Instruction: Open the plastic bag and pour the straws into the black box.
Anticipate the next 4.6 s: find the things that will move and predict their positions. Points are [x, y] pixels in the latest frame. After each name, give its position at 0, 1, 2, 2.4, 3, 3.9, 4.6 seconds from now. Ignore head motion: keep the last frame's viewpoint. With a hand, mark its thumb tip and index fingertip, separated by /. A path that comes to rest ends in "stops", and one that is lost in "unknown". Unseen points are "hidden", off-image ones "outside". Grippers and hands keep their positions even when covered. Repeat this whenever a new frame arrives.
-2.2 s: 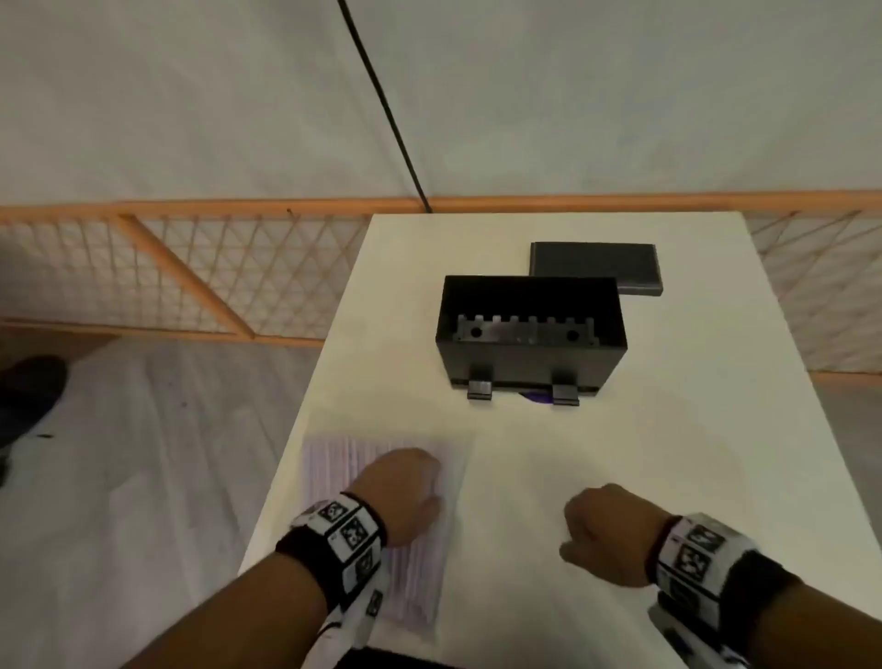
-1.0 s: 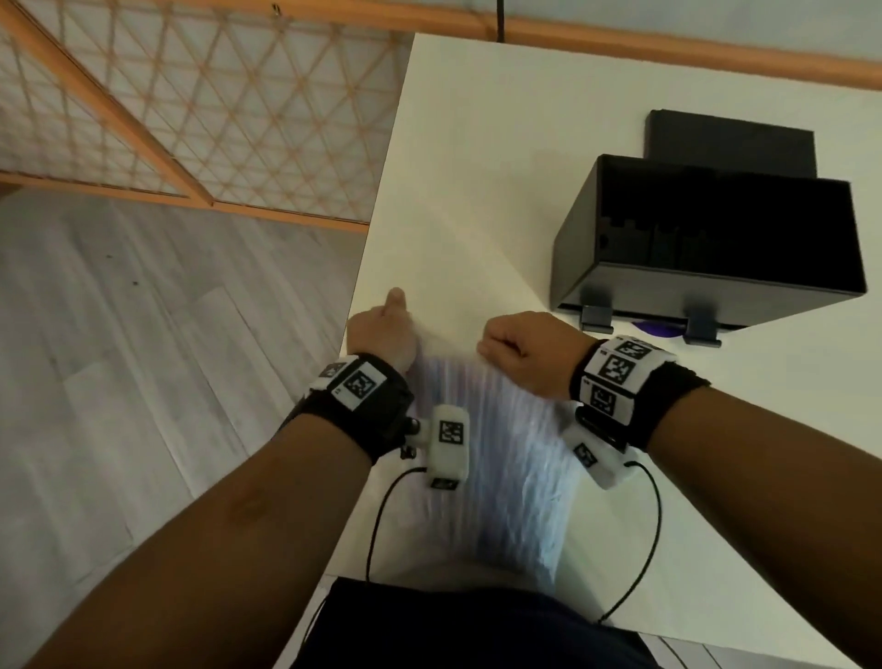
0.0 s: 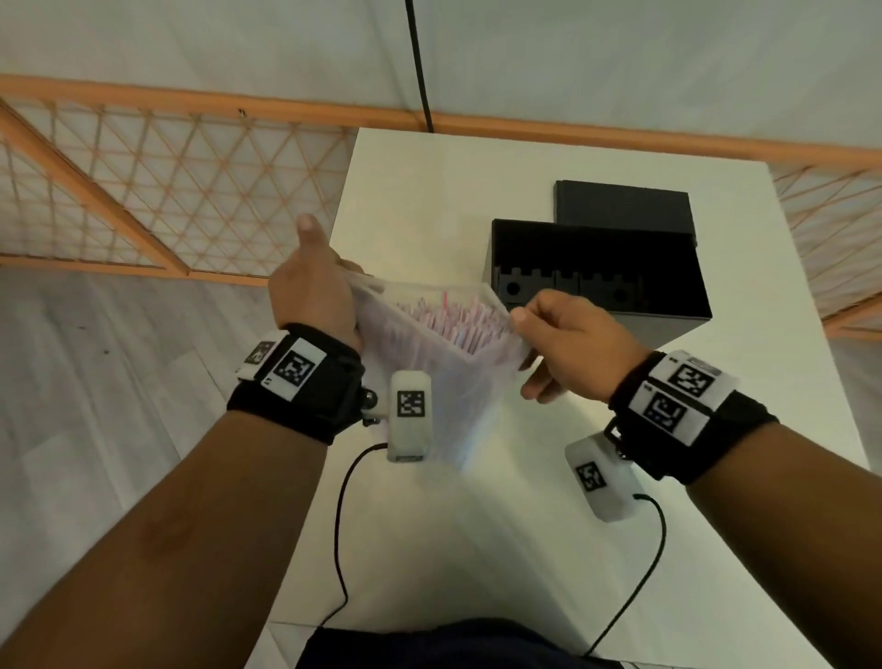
clear plastic bag: [434, 366] [414, 331] [336, 311] [414, 252] [488, 214] [553, 109] [575, 123]
bunch of pink and blue straws: [441, 359] [414, 316] [332, 322] [438, 266] [511, 230] [563, 112] [576, 134]
left hand: [302, 218]/[351, 262] [288, 252]/[339, 293] [326, 305]/[371, 333] [379, 221]/[454, 214] [488, 163]/[541, 182] [605, 193]/[565, 167] [619, 253]/[560, 246]
right hand: [509, 309]/[520, 338] [492, 277]/[472, 294] [374, 227]/[363, 250] [401, 117]/[433, 202] [470, 175]/[494, 233] [569, 243]/[563, 118] [577, 247]/[604, 121]

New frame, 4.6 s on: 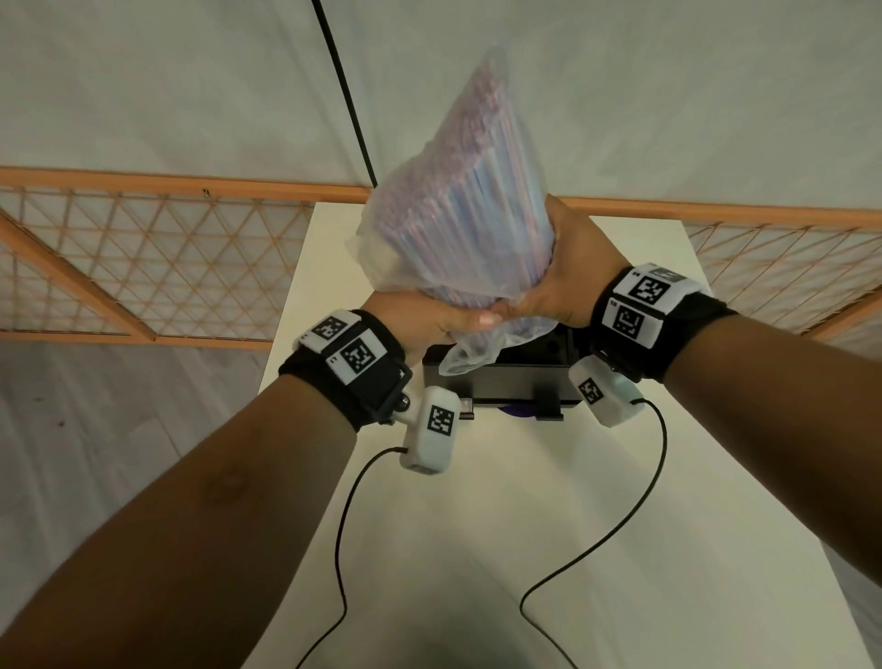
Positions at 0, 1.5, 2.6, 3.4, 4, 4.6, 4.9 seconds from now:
clear plastic bag: [462, 214] [460, 247] [462, 236] [463, 206] [435, 95] [385, 30] [353, 68]
bunch of pink and blue straws: [469, 221] [466, 278] [469, 316] stops
single pink straw: hidden hidden [531, 433] [454, 561] stops
left hand: [516, 317]/[483, 307] [476, 330]/[463, 285] [447, 250]/[417, 230] [438, 192]/[410, 177] [307, 183]/[382, 189] [415, 134]/[409, 146] [370, 138]/[381, 128]
right hand: [481, 314]/[498, 206] [480, 334]/[489, 259] [510, 399]/[527, 285] [513, 201]/[512, 220] [527, 72]/[517, 107] [518, 29]/[502, 93] [491, 64]/[489, 9]

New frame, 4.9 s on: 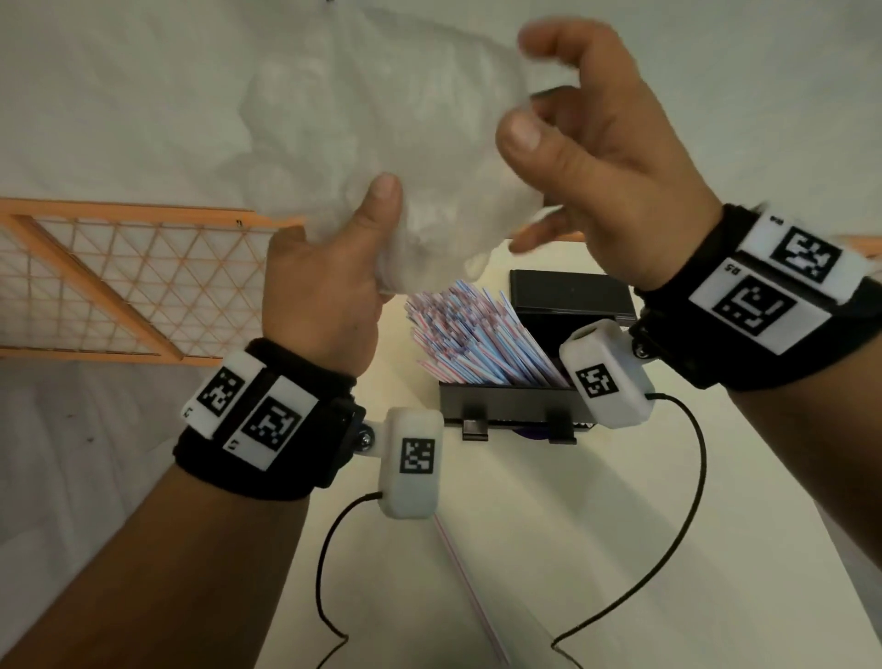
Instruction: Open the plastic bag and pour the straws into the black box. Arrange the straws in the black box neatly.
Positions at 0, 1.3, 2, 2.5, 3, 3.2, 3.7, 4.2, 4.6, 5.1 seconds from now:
clear plastic bag: [393, 145] [368, 407] [397, 426] [415, 438] [368, 430] stops
bunch of pink and blue straws: [478, 339] [478, 339] [478, 339] [478, 339] [478, 339] [478, 339] [478, 339] [482, 357] [491, 356] [492, 359]
open black box: [526, 382] [526, 382] [526, 382] [526, 382] [533, 375] [537, 383] [546, 406] stops
single pink straw: [471, 590] [476, 594] [571, 297] [540, 332] [544, 338] [544, 338] [544, 338] [544, 338] hidden hidden
left hand: [398, 185]/[408, 178] [386, 437]/[382, 440] [392, 436]/[379, 441] [403, 453]/[383, 472] [447, 400]/[421, 424] [457, 405]/[439, 410] [488, 419]/[461, 407] [496, 379]/[496, 413] [497, 376]/[500, 421] [445, 352]/[420, 419]
right hand: [502, 131]/[502, 80] [456, 546]/[452, 525] [568, 298]/[567, 292] [551, 341]/[552, 335] [541, 397]/[539, 396] [550, 403]/[546, 404] [535, 436]/[537, 423] [513, 413]/[517, 413] [523, 417]/[537, 427] [522, 442]/[525, 430]

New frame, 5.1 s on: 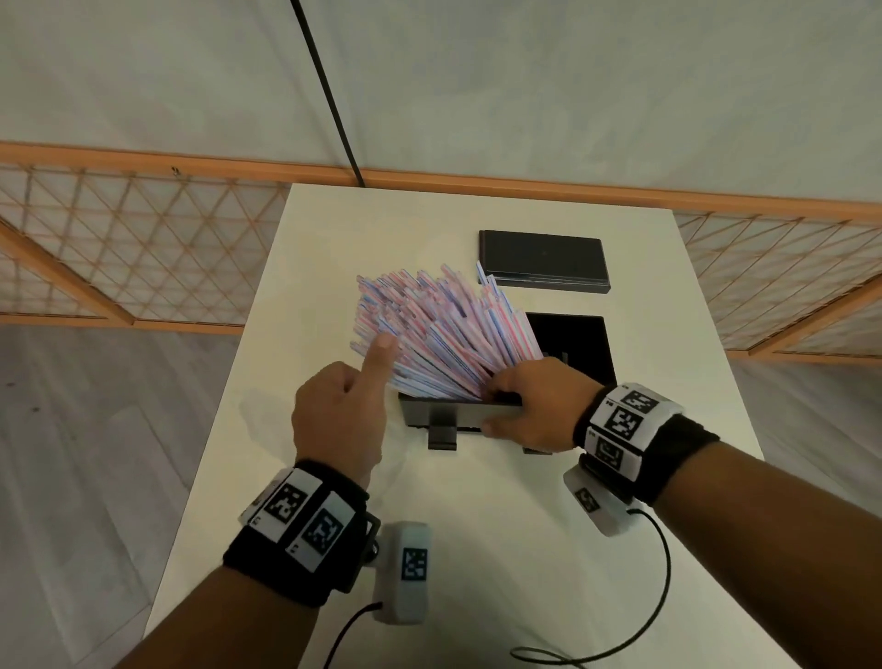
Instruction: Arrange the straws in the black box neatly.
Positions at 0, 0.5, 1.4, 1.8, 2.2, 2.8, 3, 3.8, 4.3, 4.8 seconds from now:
left hand: [388, 328]/[363, 402] [367, 310]/[346, 323] [428, 335]/[368, 339] [411, 330]/[376, 344] [412, 333]/[383, 343] [422, 336]/[389, 348] [421, 333]/[387, 346] [423, 331]/[392, 346] [425, 332]/[399, 346] [427, 329]/[410, 352]
right hand: [480, 422]/[485, 407] [446, 417]/[451, 394] [464, 413]/[474, 405] [505, 399]/[544, 354] [486, 395]/[500, 358] [506, 369]/[509, 331] [521, 380]/[546, 336] [511, 360]/[531, 329] [502, 351]/[542, 364] [479, 373]/[494, 378]

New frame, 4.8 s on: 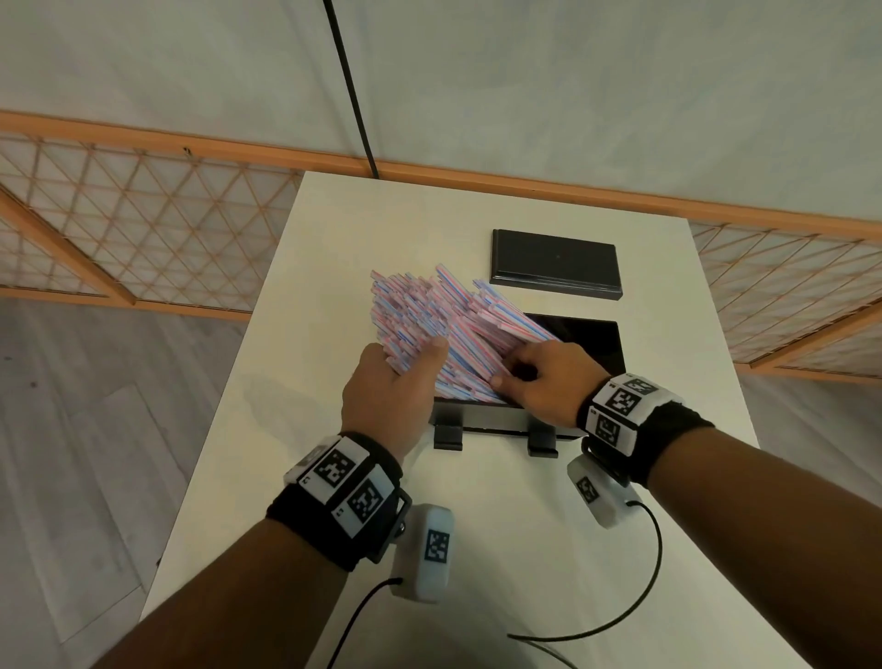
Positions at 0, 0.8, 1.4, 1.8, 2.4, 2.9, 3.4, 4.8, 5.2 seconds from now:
bunch of pink and blue straws: [452, 334] [449, 331] [456, 337] [460, 333] [459, 330] [458, 328] [453, 330] [493, 344] [459, 336]
left hand: [445, 329]/[424, 351] [427, 334]/[418, 362] [432, 328]/[408, 352] [427, 321]/[405, 353] [427, 321]/[402, 342] [433, 321]/[407, 343] [440, 359]/[407, 355] [466, 336]/[434, 304] [527, 406]/[514, 413]
right hand: [491, 376]/[505, 381] [488, 367]/[484, 342] [501, 383]/[537, 395] [466, 400]/[475, 384] [479, 385]/[461, 366] [470, 377]/[457, 349] [483, 378]/[509, 384] [586, 354]/[589, 356] [565, 366]/[586, 334]

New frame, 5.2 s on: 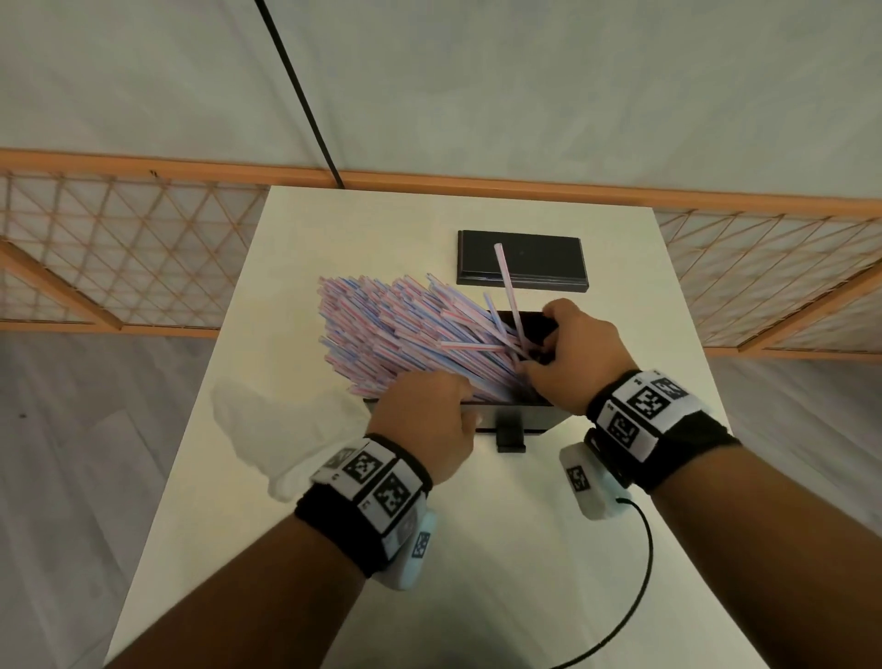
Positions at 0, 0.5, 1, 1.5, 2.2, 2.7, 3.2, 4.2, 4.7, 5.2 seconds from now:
bunch of pink and blue straws: [413, 338] [407, 354] [405, 362] [408, 353] [413, 351] [403, 348] [402, 349] [404, 363] stops
open black box: [480, 382] [474, 397] stops
left hand: [480, 402]/[467, 410] [478, 412]/[473, 418] [357, 313]/[306, 301] [322, 324]/[330, 334] [328, 324]/[340, 331] [327, 323]/[345, 336] [381, 329]/[332, 333] [346, 332]/[337, 342] [335, 317]/[347, 323] [341, 327]/[345, 336]
right hand: [518, 360]/[539, 327] [487, 350]/[488, 350] [453, 407]/[486, 419] [434, 403]/[426, 383] [417, 404]/[411, 363] [415, 403]/[411, 388] [402, 397]/[418, 377] [499, 368]/[466, 353] [487, 414]/[490, 373] [464, 369]/[467, 366]

